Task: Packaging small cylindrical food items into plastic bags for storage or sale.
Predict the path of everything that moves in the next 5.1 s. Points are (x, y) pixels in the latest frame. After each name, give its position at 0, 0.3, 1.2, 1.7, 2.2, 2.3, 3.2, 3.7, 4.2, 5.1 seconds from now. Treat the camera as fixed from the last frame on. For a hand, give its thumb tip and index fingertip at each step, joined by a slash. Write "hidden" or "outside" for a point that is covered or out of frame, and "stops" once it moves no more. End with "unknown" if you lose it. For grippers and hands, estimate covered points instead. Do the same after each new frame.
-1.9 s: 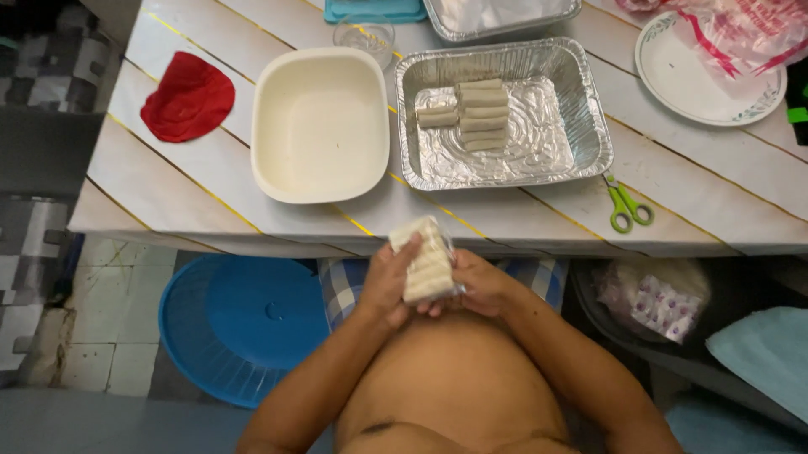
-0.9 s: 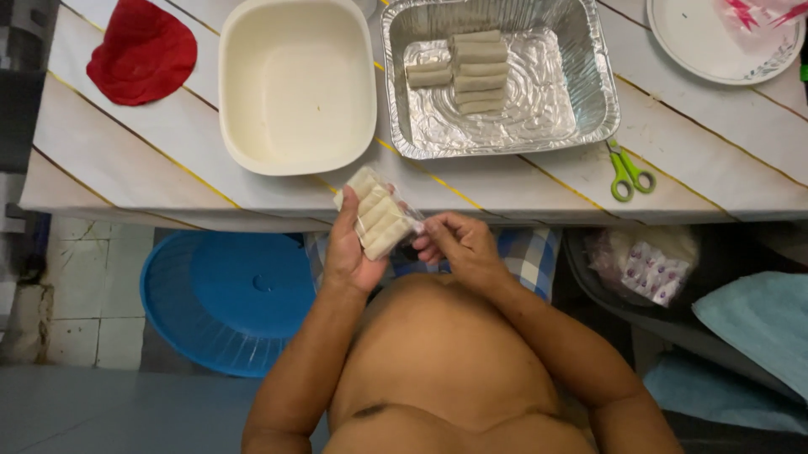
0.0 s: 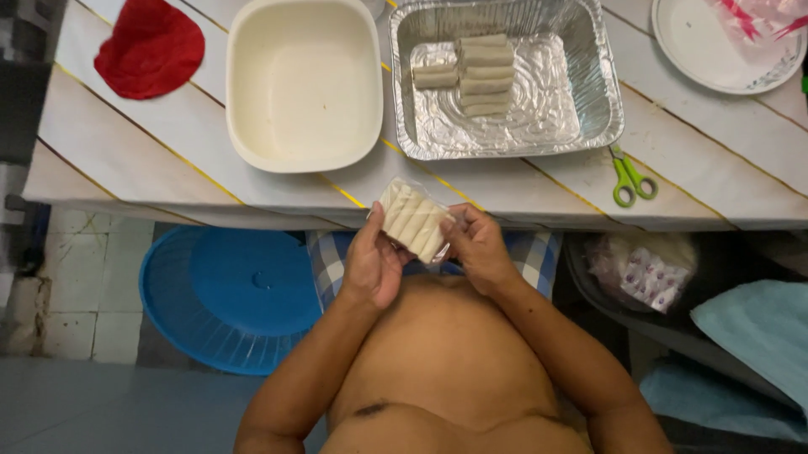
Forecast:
plastic-wrapped pack of spring rolls: (415, 221) (409, 225) (421, 238) (408, 211) (277, 42) outside outside outside outside outside
left hand: (376, 203)/(400, 195) (383, 203)/(394, 194) (396, 207)/(411, 207) (390, 196)/(397, 190) (258, 23)/(261, 32) outside outside outside outside outside
right hand: (443, 221)/(440, 217) (432, 234)/(436, 229) (423, 215)/(429, 207) (440, 192)/(433, 182) (493, 162)/(494, 164) (493, 162)/(497, 165) (494, 155)/(495, 158) (483, 153)/(493, 150) (484, 140)/(492, 139) (492, 147)/(501, 160)

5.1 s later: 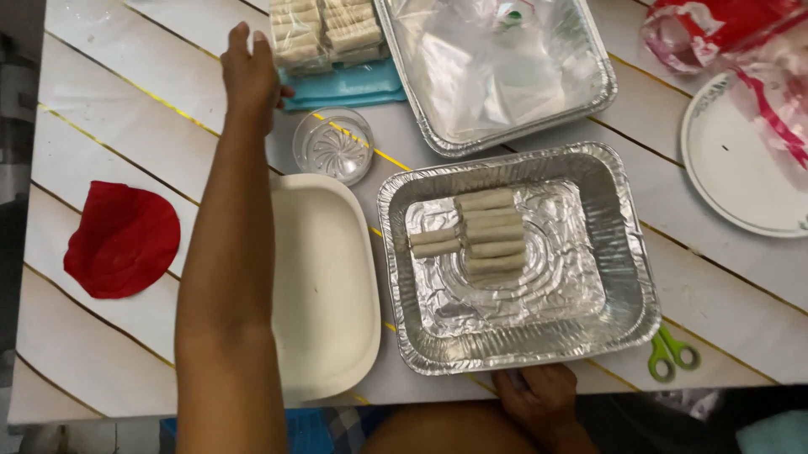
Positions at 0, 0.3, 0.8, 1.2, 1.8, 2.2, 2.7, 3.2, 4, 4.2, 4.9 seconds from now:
empty clear plastic bag: hidden hidden hidden hidden hidden hidden (434, 1) outside (498, 384) (473, 436) outside
left hand: (254, 36)/(244, 25) (265, 46)/(253, 36) (493, 58)/(475, 51) (504, 102)/(490, 83) (446, 18)/outside outside outside outside (426, 303)/(424, 273) (428, 370)/(420, 344) (254, 452)/(250, 444)
right hand: (504, 359)/(514, 378) (503, 363)/(519, 385) (513, 364)/(528, 385) (520, 362)/(525, 369) (517, 362)/(529, 373) (529, 355)/(523, 360) (521, 354)/(526, 351) (541, 364)/(537, 377) (559, 451)/(558, 380) outside/(519, 397) outside

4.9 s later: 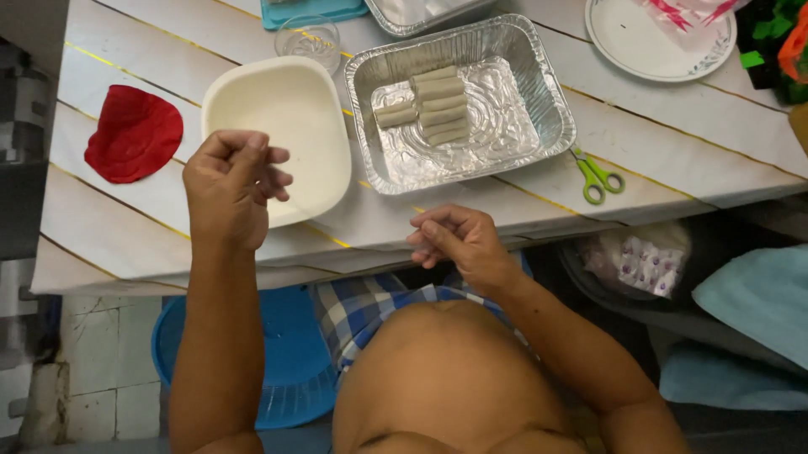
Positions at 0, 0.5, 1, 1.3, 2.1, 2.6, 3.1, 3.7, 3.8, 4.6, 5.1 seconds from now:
empty clear plastic bag: (347, 202) (351, 233) (371, 256) (377, 260) (394, 275) (369, 259) (384, 274) (394, 274) (399, 277) (385, 285) (375, 280)
left hand: (258, 136)/(256, 142) (247, 194)/(259, 195) (294, 210)/(289, 206) (310, 214)/(308, 217) (378, 265)/(371, 240) (357, 234)/(358, 239) (369, 234)/(371, 260) (375, 240)/(382, 258) (378, 238)/(387, 259) (373, 236)/(374, 241) (356, 223)/(367, 240)
right hand: (425, 225)/(415, 221) (429, 219)/(419, 228) (445, 245)/(441, 246) (446, 271)/(444, 265) (394, 248)/(396, 244) (387, 249)/(382, 231) (381, 235)/(397, 256) (393, 230)/(394, 251) (392, 232)/(405, 256) (392, 240)/(388, 249) (380, 240)/(377, 245)

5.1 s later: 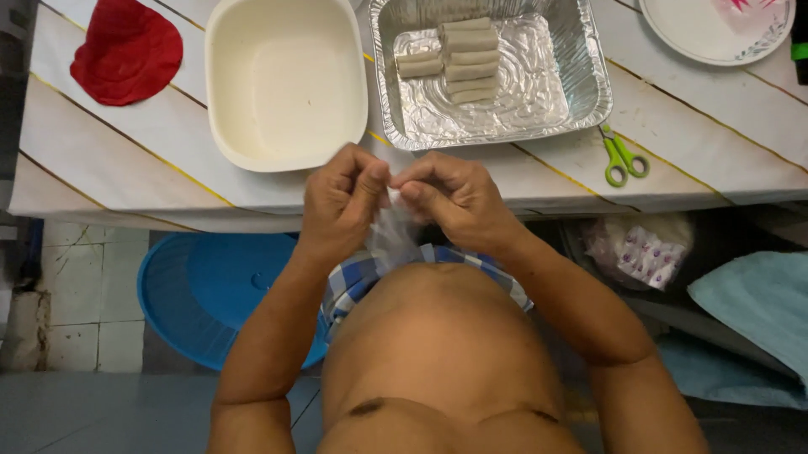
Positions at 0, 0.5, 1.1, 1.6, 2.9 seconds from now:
empty clear plastic bag: (393, 227) (405, 211) (402, 237) (404, 238) (388, 250)
left hand: (381, 161)/(388, 183) (384, 162)/(391, 170) (385, 172)/(393, 200) (387, 194)/(386, 196) (379, 203)/(388, 214)
right hand: (404, 184)/(398, 189) (411, 186)/(415, 195) (404, 187)/(402, 200) (408, 193)/(395, 186) (402, 216)/(393, 214)

